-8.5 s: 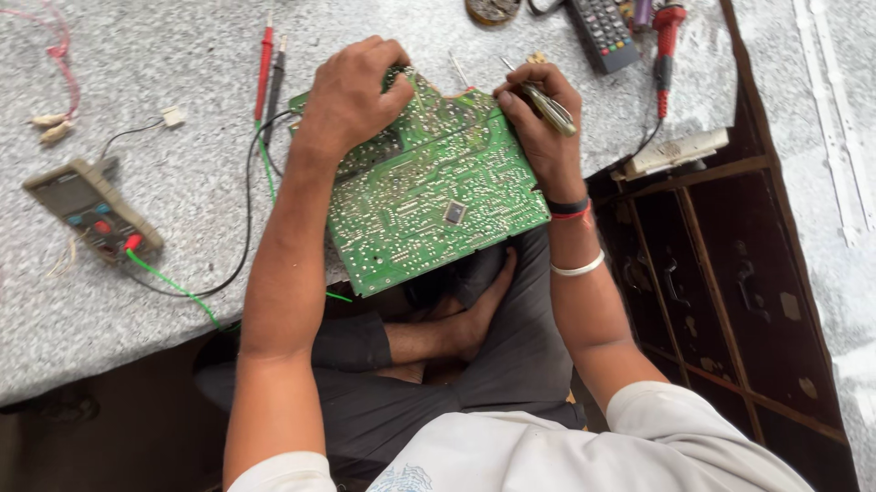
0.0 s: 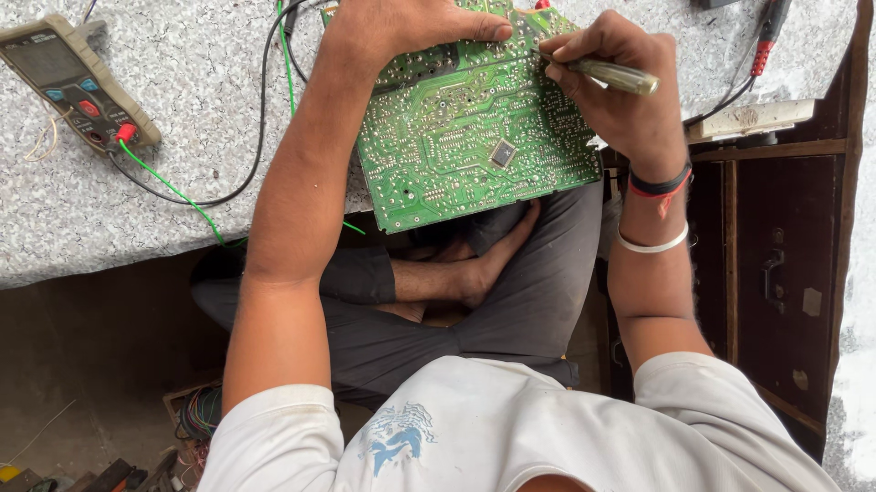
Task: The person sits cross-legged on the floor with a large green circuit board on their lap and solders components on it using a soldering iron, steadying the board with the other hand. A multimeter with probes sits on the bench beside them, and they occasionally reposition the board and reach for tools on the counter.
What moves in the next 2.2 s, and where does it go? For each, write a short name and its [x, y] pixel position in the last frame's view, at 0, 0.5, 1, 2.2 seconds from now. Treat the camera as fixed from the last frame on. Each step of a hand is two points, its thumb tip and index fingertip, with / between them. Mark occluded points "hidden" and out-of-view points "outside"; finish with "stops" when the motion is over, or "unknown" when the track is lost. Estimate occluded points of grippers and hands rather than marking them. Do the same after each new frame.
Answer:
green circuit board: [472, 116] [470, 117] [459, 119] [406, 120]
clear-handled tester screwdriver: [600, 71] [585, 103] [594, 75] [500, 128]
left hand: [502, 39]/[456, 6] [500, 36]/[453, 12] [488, 38]/outside [453, 39]/outside
right hand: [552, 69]/[571, 64] [540, 82]/[559, 74] [542, 72]/[558, 63] [502, 111]/[502, 98]

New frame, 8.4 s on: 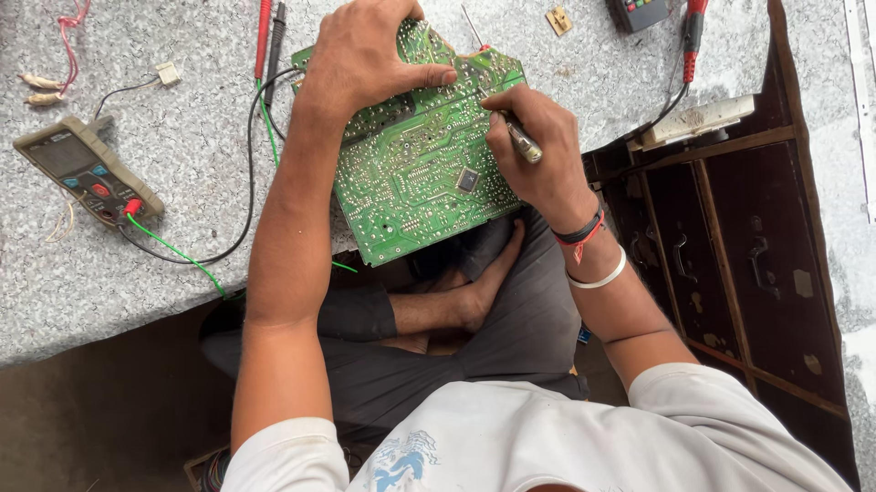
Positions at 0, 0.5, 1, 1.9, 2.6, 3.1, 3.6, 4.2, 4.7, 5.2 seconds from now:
green circuit board: [422, 148] [425, 147] [422, 145] hidden hidden [442, 138] [433, 136] stops
clear-handled tester screwdriver: [515, 133] [508, 139] [515, 139] hidden hidden outside outside outside outside outside
right hand: [495, 116]/[491, 107] [488, 127]/[487, 112] [501, 144]/[483, 126] unknown

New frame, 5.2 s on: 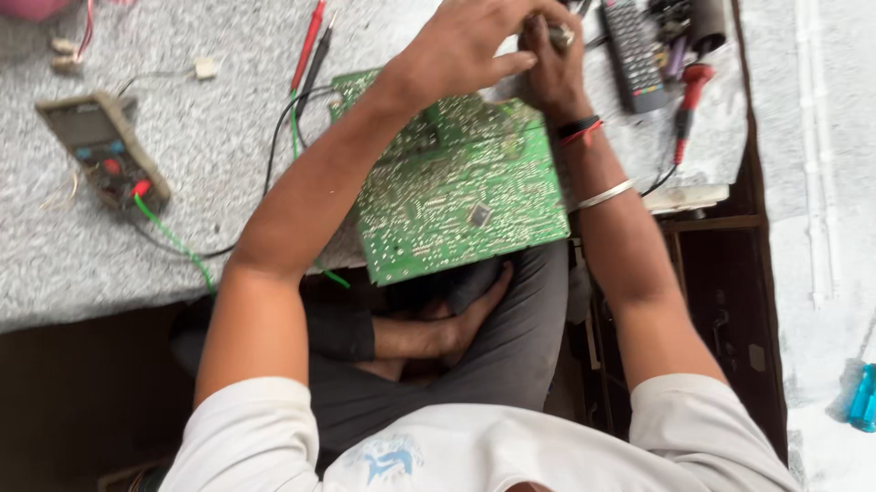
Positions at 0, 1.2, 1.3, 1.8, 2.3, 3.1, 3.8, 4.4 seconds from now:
clear-handled tester screwdriver: [553, 34] [483, 82] [465, 88] [434, 90] [428, 79] [456, 60] [478, 45] [487, 37]
left hand: [537, 60]/[544, 14] [480, 46]/[484, 40] [456, 45]/[464, 40] [441, 54]/[441, 42] [437, 46]/[436, 36] [449, 26]/[449, 8] [467, 13]/outside [496, 32]/[502, 12]
right hand: outside/[511, 5] [492, 97]/[467, 90] [481, 114]/[467, 102] [472, 114]/[460, 98] [482, 58]/[470, 55] [477, 57]/[471, 69] [490, 82]/[486, 86] [514, 7]/[504, 39]

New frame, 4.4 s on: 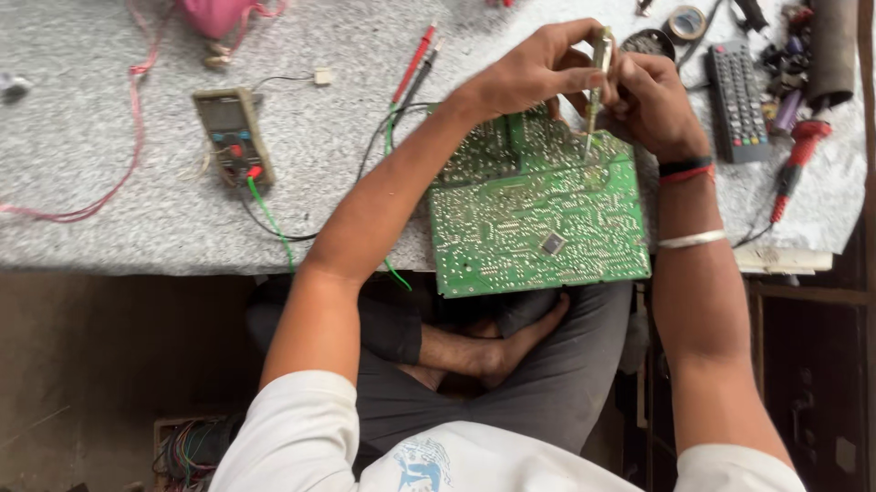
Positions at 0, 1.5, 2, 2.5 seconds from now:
clear-handled tester screwdriver: [597, 85] hidden hidden [569, 115]

